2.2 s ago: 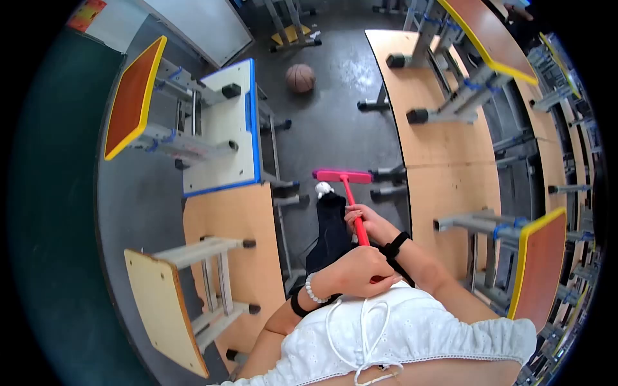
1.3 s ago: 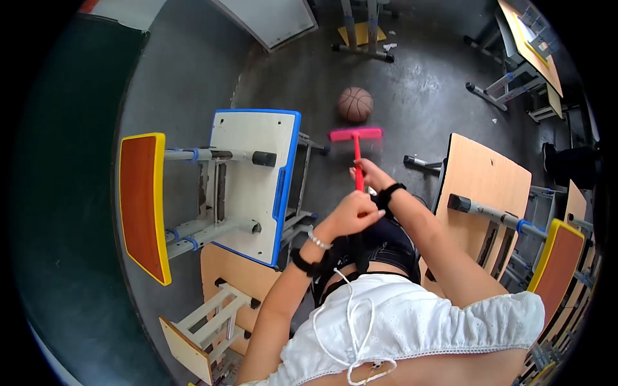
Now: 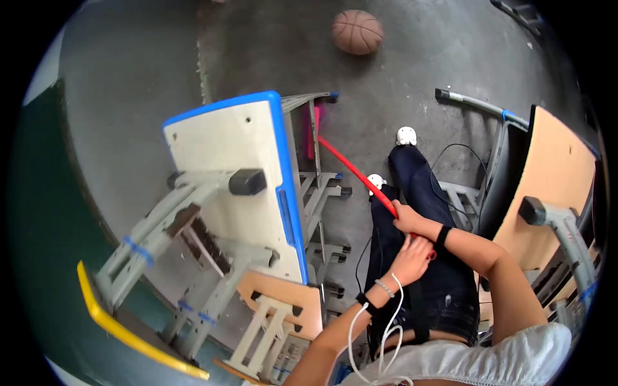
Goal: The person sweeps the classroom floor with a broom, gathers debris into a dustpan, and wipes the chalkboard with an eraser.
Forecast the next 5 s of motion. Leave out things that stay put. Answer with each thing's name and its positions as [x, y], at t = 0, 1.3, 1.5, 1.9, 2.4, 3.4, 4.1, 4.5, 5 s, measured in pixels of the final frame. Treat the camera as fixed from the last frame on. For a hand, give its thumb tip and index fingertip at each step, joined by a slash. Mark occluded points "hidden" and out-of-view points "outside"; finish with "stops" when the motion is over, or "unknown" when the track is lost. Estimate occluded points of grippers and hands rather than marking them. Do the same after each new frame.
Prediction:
red broom with pink head: [355, 172] [391, 188] [428, 189] [444, 193] [415, 183] [403, 174] [400, 183] [391, 171] [354, 203]
left hand: [426, 261]/[430, 244] [430, 294]/[435, 287] [428, 313]/[432, 308] [414, 279]/[424, 276] [404, 306]/[418, 304] [403, 256]/[413, 255] [404, 245]/[414, 233] [384, 226]/[394, 224] [350, 289]/[355, 289]
right hand: [395, 219]/[393, 206] [415, 257]/[421, 254] [425, 270]/[426, 268] [436, 220]/[435, 221] [409, 239]/[413, 232] [398, 206]/[398, 204] [403, 189]/[404, 190] [387, 173]/[395, 164] [347, 241]/[359, 226]

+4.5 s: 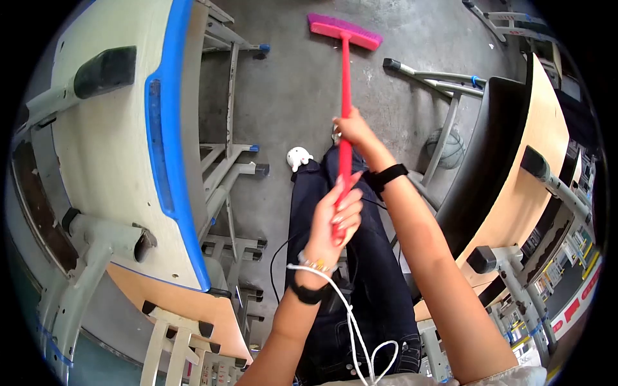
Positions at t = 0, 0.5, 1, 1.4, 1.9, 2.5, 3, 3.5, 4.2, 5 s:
red broom with pink head: [346, 104] [283, 151] [315, 178] [348, 116] [310, 205] [307, 270] [323, 276] [347, 291] [352, 299] [365, 300]
left hand: [340, 180]/[359, 175] [284, 297]/[295, 298] [357, 322]/[367, 331] [357, 223]/[364, 220] [305, 301]/[313, 301] [292, 356]/[294, 356] [310, 351]/[314, 351] [325, 366]/[327, 367] [351, 364]/[352, 363] [344, 365]/[350, 358]
right hand: [332, 118]/[343, 110] [270, 218]/[288, 194] [324, 241]/[334, 212] [337, 122]/[343, 117] [308, 209]/[321, 191] [297, 277]/[310, 262] [311, 273]/[319, 260] [332, 289]/[342, 276] [346, 288]/[346, 279] [365, 287]/[374, 274]

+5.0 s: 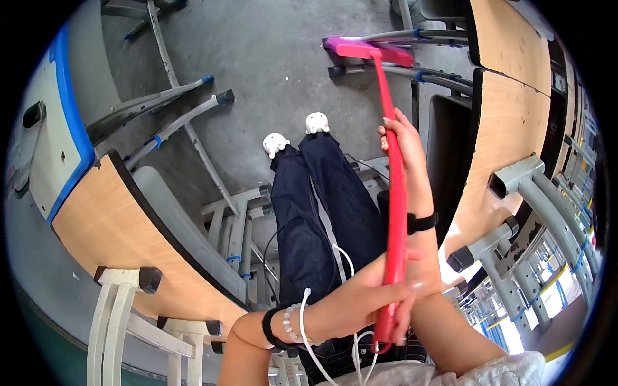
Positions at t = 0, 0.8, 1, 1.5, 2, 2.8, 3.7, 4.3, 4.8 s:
red broom with pink head: [390, 116] [356, 96] [312, 113] [333, 111] [311, 102] [258, 133] [276, 207] [260, 178] [309, 195]
left hand: [416, 280]/[424, 261] [302, 153]/[330, 145] [252, 251]/[281, 235] [288, 288]/[310, 277] [353, 248]/[354, 243] [303, 272]/[307, 269] [328, 301]/[333, 296] [217, 260]/[180, 267] [215, 267]/[182, 270]
right hand: [386, 119]/[393, 108] [357, 94]/[362, 89] [293, 137]/[317, 123] [317, 141]/[343, 118] [320, 126]/[323, 110] [264, 165]/[274, 141] [297, 240]/[290, 210] [277, 189]/[265, 179] [328, 232]/[325, 212]

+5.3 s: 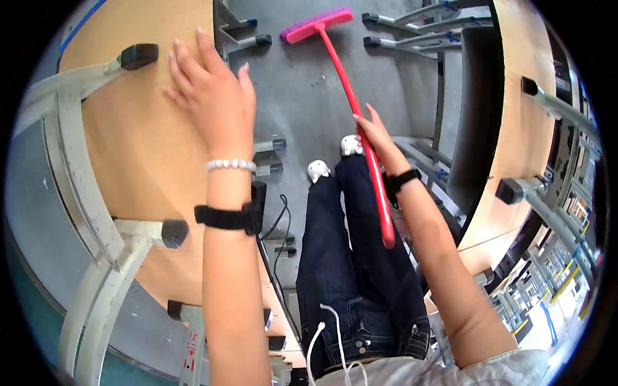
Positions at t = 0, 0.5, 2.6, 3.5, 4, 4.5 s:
red broom with pink head: [351, 99] [371, 191] hidden [364, 232] [351, 237] [370, 236]
right hand: [354, 117]/[358, 110] [386, 229]/[375, 242] unknown

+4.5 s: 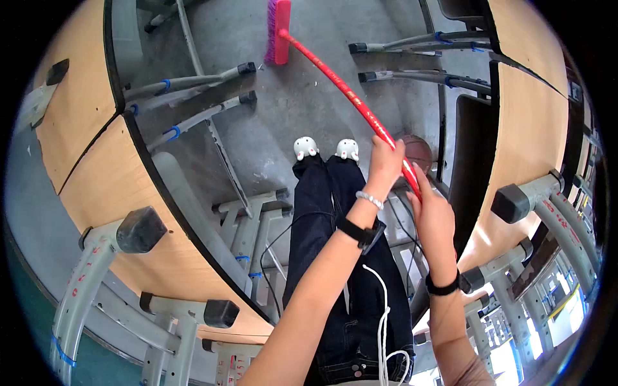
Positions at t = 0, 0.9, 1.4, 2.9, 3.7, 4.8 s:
red broom with pink head: [350, 95] [338, 137] [324, 156] [244, 140] [280, 114] [313, 121]
left hand: [400, 140]/[387, 143] [397, 203]/[383, 201] [373, 203]/[368, 200] [249, 138]/[250, 140] [330, 133]/[336, 129] [320, 165]/[334, 158]
right hand: [412, 194]/[418, 165] [405, 254]/[411, 227] [397, 263]/[392, 245] [301, 156]/[310, 168] [377, 161]/[364, 163] [343, 208]/[343, 207]

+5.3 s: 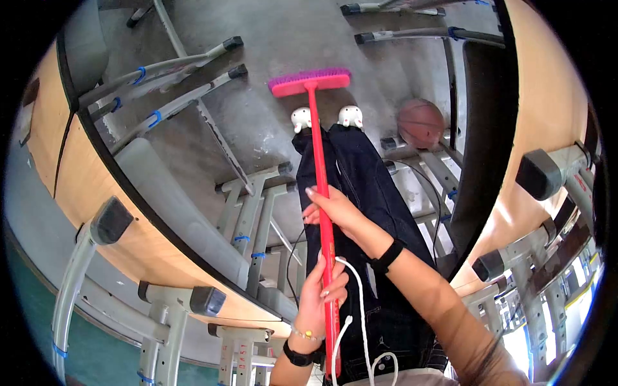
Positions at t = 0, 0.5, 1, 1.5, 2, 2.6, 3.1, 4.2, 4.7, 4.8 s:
red broom with pink head: [319, 159] [366, 123] [339, 228] [394, 200] [338, 232] [333, 238] [291, 233] [341, 232] [347, 235] [340, 239]
left hand: [321, 256]/[332, 255] [380, 252]/[389, 231] [352, 306]/[358, 299] [386, 286]/[390, 269] [376, 329]/[372, 308] [374, 309]/[382, 305] [340, 277]/[350, 277] [392, 296]/[397, 296] [353, 296]/[360, 291] [340, 300]/[349, 293]
right hand: [310, 191]/[311, 191] [350, 135]/[356, 120] [335, 220]/[342, 198] [389, 176]/[393, 165] [340, 226]/[341, 200] [345, 243]/[343, 222] [300, 230]/[289, 213] [356, 247]/[351, 228] [347, 220]/[349, 203] [336, 226]/[343, 208]

